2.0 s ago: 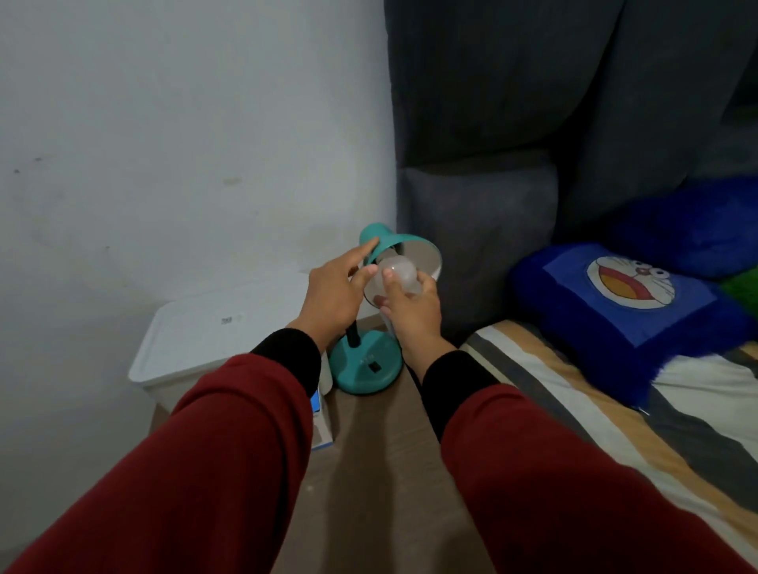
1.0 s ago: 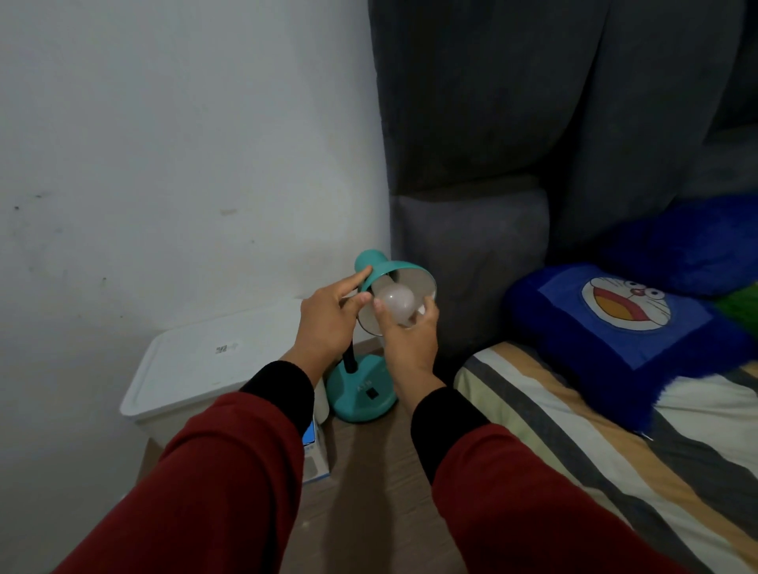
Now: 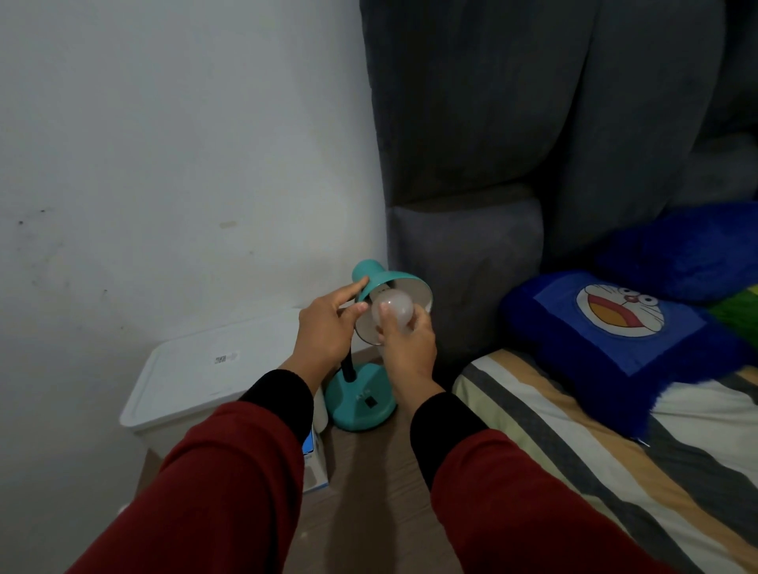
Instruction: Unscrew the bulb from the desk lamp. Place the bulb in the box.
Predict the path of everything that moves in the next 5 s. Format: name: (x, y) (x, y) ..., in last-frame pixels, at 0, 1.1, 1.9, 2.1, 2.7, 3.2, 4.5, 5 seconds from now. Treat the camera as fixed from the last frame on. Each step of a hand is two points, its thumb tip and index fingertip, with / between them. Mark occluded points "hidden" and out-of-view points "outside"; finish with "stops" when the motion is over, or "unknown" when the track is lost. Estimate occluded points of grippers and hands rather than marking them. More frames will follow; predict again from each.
white light bulb: (393, 308) (392, 312) (396, 305) (398, 308) (398, 307) (394, 313) (394, 434) (340, 466)
blue and white bulb carton: (314, 459) (314, 459) (314, 459) (314, 459) (314, 459) (314, 459) (314, 459) (306, 445)
left hand: (366, 301)/(366, 273) (366, 303)/(365, 274) (369, 301)/(367, 275) (369, 301)/(367, 275) (368, 302)/(366, 275) (369, 301)/(367, 274) (311, 442)/(297, 424) (289, 459)/(282, 427)
right hand: (369, 304)/(406, 295) (376, 316)/(408, 292) (373, 314)/(412, 295) (380, 325)/(412, 286) (377, 317)/(414, 289) (379, 322)/(406, 292) (387, 435)/(385, 408) (339, 469)/(335, 444)

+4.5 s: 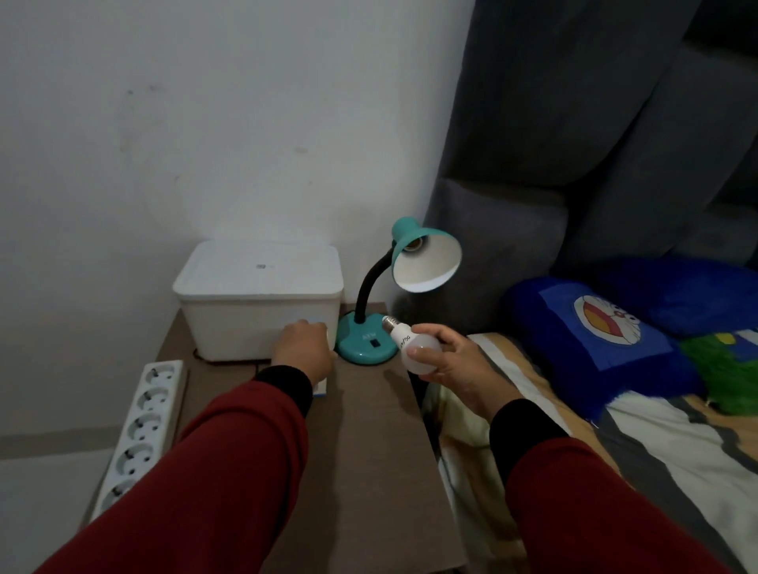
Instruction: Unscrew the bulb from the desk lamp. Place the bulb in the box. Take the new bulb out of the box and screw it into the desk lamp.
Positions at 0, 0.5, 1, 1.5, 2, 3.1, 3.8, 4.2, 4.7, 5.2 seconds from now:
white light bulb: (415, 348) (355, 373) (346, 380) stops
white light bulb: hidden hidden hidden hidden hidden (303, 346) (329, 345) (362, 329) (357, 326) (350, 328)
blue and white bulb carton: (321, 381) (315, 358) (315, 356) (311, 357) (313, 358) (305, 364) stops
left hand: (331, 348)/(320, 333) (306, 360)/(304, 335) (307, 360)/(302, 334) (293, 353)/(285, 330) (294, 354)/(283, 320) (302, 356)/(291, 287) (300, 354)/(292, 288) (299, 351)/(292, 292) (288, 343)/(295, 329) (292, 349)/(296, 338)
right hand: (404, 352)/(407, 332) (346, 378)/(347, 358) (337, 375)/(352, 363) (321, 355)/(335, 335) (319, 352)/(326, 327) (299, 356)/(306, 328) (322, 347)/(329, 303) (353, 330)/(355, 311) (349, 326)/(357, 308) (341, 327)/(349, 309)

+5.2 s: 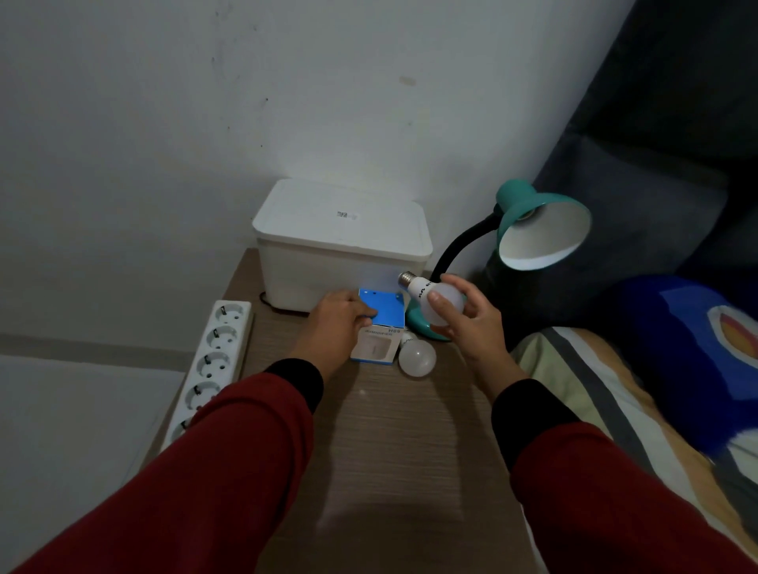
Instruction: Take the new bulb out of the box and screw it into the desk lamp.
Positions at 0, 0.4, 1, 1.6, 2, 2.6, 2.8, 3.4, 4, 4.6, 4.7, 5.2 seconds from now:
white light bulb: (437, 299) (474, 294) (587, 250) (543, 234) (543, 231) (549, 231) (552, 230) (554, 230) (546, 231) stops
left hand: (368, 313)/(371, 300) (378, 291)/(376, 279) (539, 211)/(556, 184) (526, 208)/(550, 185) stops
right hand: (429, 297)/(438, 278) (453, 306)/(470, 272) (565, 245)/(598, 232) (511, 233)/(549, 222) (523, 230)/(568, 226) (535, 226)/(554, 241) (534, 226)/(563, 230) (544, 220)/(563, 223) (525, 230)/(556, 228) (526, 229)/(562, 238) (525, 232)/(548, 236) (531, 223)/(549, 239)

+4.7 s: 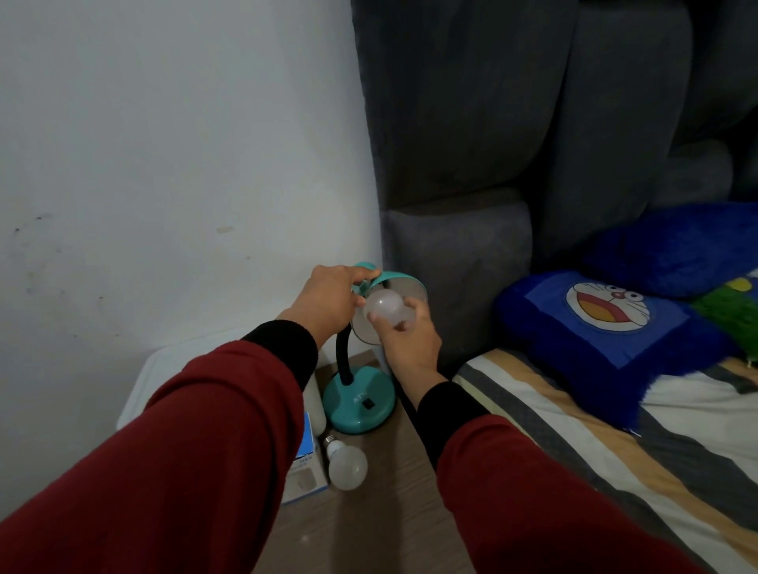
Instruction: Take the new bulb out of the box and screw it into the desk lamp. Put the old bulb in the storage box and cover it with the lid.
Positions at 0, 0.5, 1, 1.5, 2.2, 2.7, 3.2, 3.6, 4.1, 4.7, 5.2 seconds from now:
white storage box lid: (172, 363) (172, 363) (172, 363) (172, 363) (172, 363) (172, 363) (172, 363) (172, 363) (172, 363) (196, 373) (189, 358)
left hand: (360, 298)/(374, 269) (359, 297)/(373, 269) (359, 298)/(373, 269) (360, 298)/(374, 269) (359, 298)/(374, 270) (363, 294)/(370, 255) (289, 360)/(273, 344) (142, 393)/(116, 383) (123, 424)/(93, 397) (183, 421)/(133, 383) (165, 396)/(117, 364)
right hand: (372, 315)/(400, 303) (372, 306)/(403, 304) (378, 304)/(397, 306) (370, 311)/(407, 302) (373, 307)/(401, 297) (372, 316)/(403, 312) (385, 362)/(404, 338) (317, 378)/(340, 348) (244, 386)/(269, 339) (249, 389)/(282, 346) (244, 369)/(281, 336)

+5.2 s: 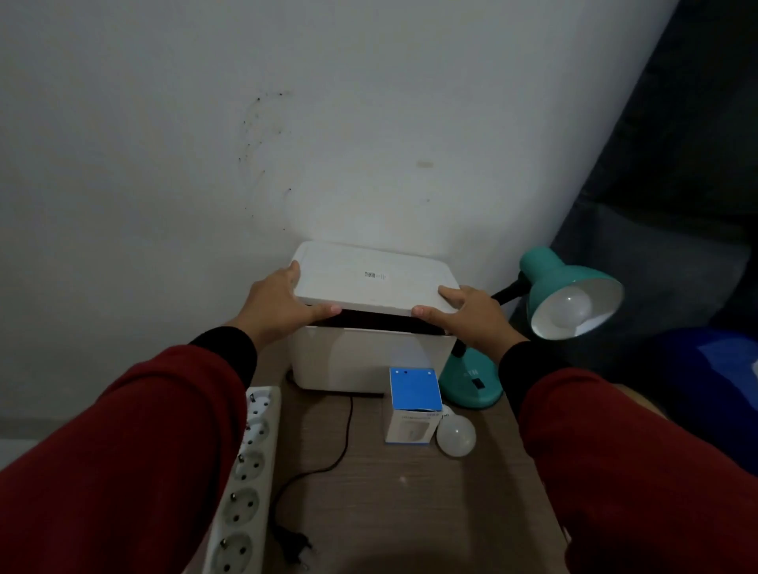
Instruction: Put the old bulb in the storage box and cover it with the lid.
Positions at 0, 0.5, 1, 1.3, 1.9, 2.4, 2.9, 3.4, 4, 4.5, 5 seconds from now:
white light bulb: (455, 433) (455, 433) (455, 433) (455, 433) (455, 433) (455, 433) (450, 425) (491, 388) (423, 280) (389, 309) (398, 307)
white storage box lid: (373, 278) (382, 343) (408, 482) (400, 513) (390, 505) (390, 527) stops
left hand: (340, 304)/(297, 257) (351, 411)/(280, 330) outside/(296, 533) outside outside (326, 473)/(303, 453) (333, 424)/(307, 414) (341, 376)/(316, 355) (336, 284)/(325, 275) (345, 311)/(333, 302) (343, 304)/(330, 293)
right hand: (414, 308)/(441, 289) (443, 416)/(476, 370) outside/(530, 552) outside outside (464, 483)/(465, 438) (429, 446)/(446, 404) (471, 405)/(483, 371) (410, 292)/(419, 267) (381, 323)/(385, 302) (402, 309)/(410, 292)

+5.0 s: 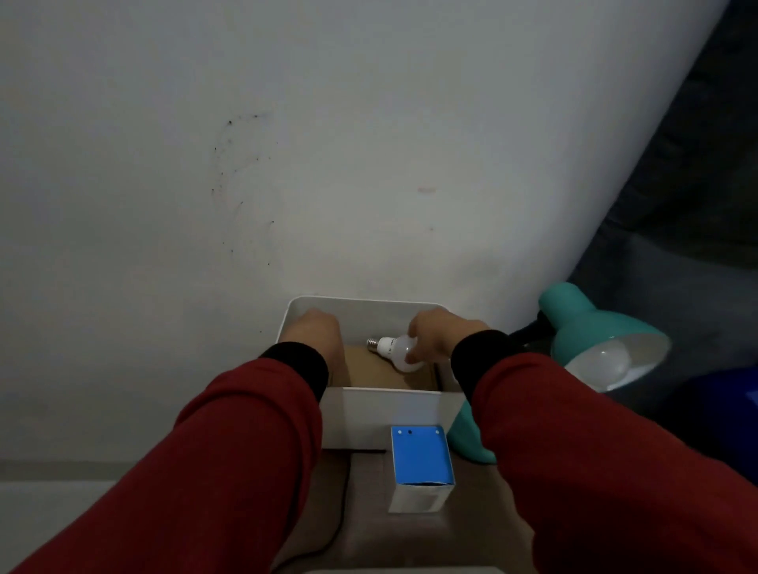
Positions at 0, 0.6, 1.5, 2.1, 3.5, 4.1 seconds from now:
white storage box lid: (403, 570) (403, 570) outside (400, 572) (371, 328) (368, 331)
left hand: (337, 349)/(323, 336) (308, 379)/(288, 357) outside outside (330, 359)/(294, 347) (326, 352)/(292, 341)
right hand: (404, 355)/(412, 331) (466, 415)/(487, 393) outside outside (420, 358)/(449, 336) (417, 352)/(445, 343)

